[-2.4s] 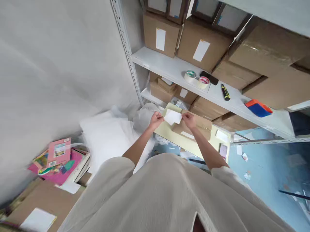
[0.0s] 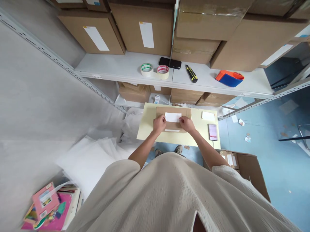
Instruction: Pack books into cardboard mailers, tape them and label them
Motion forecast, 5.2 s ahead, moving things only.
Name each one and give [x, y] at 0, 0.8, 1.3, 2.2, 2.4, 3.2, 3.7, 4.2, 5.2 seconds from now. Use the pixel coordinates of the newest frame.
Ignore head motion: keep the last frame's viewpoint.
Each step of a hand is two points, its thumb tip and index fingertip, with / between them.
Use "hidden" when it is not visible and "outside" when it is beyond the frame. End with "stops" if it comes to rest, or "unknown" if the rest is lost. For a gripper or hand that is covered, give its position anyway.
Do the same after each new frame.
taped cardboard box: [173, 119] [173, 119] [174, 119] [181, 133] [189, 136] [280, 180] [275, 186] [262, 171] [245, 163]
white shipping label: [173, 117] [173, 118] [173, 117] [183, 129] [192, 132] [289, 177] [282, 184] [263, 170] [246, 163]
left hand: [164, 120]/[166, 119] [172, 127]/[172, 115] [162, 125]/[158, 117] [169, 132]/[168, 123] [177, 133]/[178, 124] [266, 165]/[271, 159] [264, 170]/[265, 166] [252, 159]/[254, 157] [232, 161]/[236, 159]
right hand: [181, 121]/[178, 120] [174, 125]/[174, 116] [188, 122]/[192, 114] [196, 142]/[195, 144] [204, 148]/[204, 151] [295, 202]/[285, 198] unknown

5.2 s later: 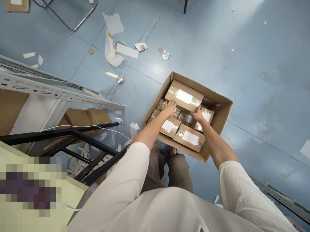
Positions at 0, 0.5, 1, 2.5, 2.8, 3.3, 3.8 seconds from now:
left hand: [174, 113]/[177, 103] [173, 130]/[176, 116] [163, 168]/[169, 141] outside outside outside outside
right hand: [191, 113]/[196, 105] [201, 136]/[203, 129] unknown

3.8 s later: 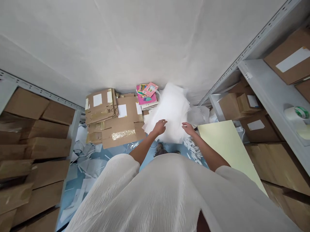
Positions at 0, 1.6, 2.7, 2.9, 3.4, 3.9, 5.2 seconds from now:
small pink and blue picture book: [151, 89] [151, 89] [150, 98] [159, 97] [208, 123] [223, 153] [222, 149]
left hand: [165, 127]/[167, 122] [146, 95]/[146, 91] [147, 105]/[146, 102] [154, 104]/[153, 102] [211, 126]/[207, 126] [221, 150]/[219, 150] [214, 144]/[217, 147]
right hand: [182, 126]/[180, 124] [155, 103]/[153, 100] [155, 101]/[155, 99] [162, 101]/[163, 99] [207, 132]/[207, 127] [220, 159]/[220, 156] [221, 153]/[220, 154]

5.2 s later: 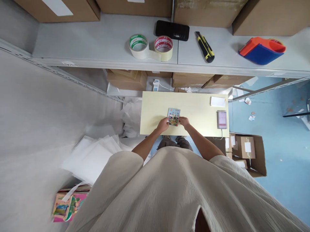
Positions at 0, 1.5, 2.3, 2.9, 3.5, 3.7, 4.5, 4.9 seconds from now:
small pink and blue picture book: [173, 117] [166, 115] [176, 114] [161, 113] [155, 105] [151, 101] stops
left hand: [167, 123]/[171, 119] [161, 119]/[161, 115] [173, 120]/[174, 116] [158, 118]/[159, 114] [156, 124]/[156, 112] [154, 123]/[151, 108] [155, 121]/[153, 107] [173, 115]/[173, 104]
right hand: [177, 119]/[177, 120] [173, 120]/[172, 118] [178, 118]/[178, 117] [170, 121]/[168, 119] [164, 122]/[159, 112] [160, 118]/[154, 108] [174, 118]/[171, 107] [211, 96]/[210, 86]

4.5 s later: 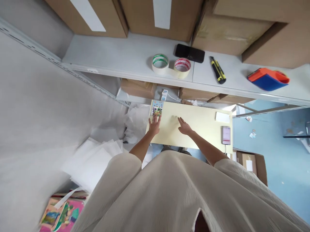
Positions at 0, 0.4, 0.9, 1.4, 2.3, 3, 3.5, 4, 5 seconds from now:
orange and blue tape dispenser: [268, 79] [268, 79] [260, 78] [245, 104] [216, 130] [217, 133] stops
white foam wrap sheet: hidden hidden hidden hidden hidden hidden hidden [133, 180] [139, 160]
left hand: [160, 129]/[160, 116] [180, 126]/[181, 115] [195, 131]/[198, 121] [198, 133]/[201, 128] [190, 137]/[193, 133] [172, 149]/[173, 142] [143, 175]/[142, 168] [132, 192]/[126, 183] [145, 163]/[145, 156]
right hand: [180, 128]/[177, 117] [219, 112]/[219, 103] [265, 84]/[269, 74] [245, 113]/[244, 107] [213, 136]/[211, 134] [194, 131]/[191, 131] [155, 155]/[153, 157] [138, 174]/[137, 171] [159, 148]/[160, 149]

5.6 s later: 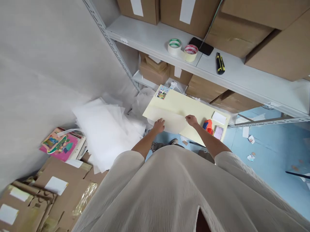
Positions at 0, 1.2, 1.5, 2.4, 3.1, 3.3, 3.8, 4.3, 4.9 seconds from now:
small pink and blue picture book: [163, 93] [163, 93] [161, 92] [164, 90] [178, 115] stops
white foam wrap sheet: [169, 121] [172, 112] [169, 112] [169, 112] [179, 117] [180, 117] [181, 117] [181, 112] [179, 111]
left hand: [164, 126]/[166, 121] [160, 110]/[161, 107] [157, 98]/[156, 96] [159, 94]/[158, 92] [172, 118]/[172, 117] [172, 119]/[171, 118] [172, 120]/[171, 119] [170, 120]/[171, 119] [173, 122]/[176, 119]
right hand: [186, 118]/[185, 119] [182, 125]/[182, 121] [181, 125]/[181, 122] [180, 127]/[181, 123] [187, 128]/[189, 126] [187, 128]/[188, 126] [187, 126]/[188, 125] [177, 122]/[178, 119] [180, 120]/[180, 120]

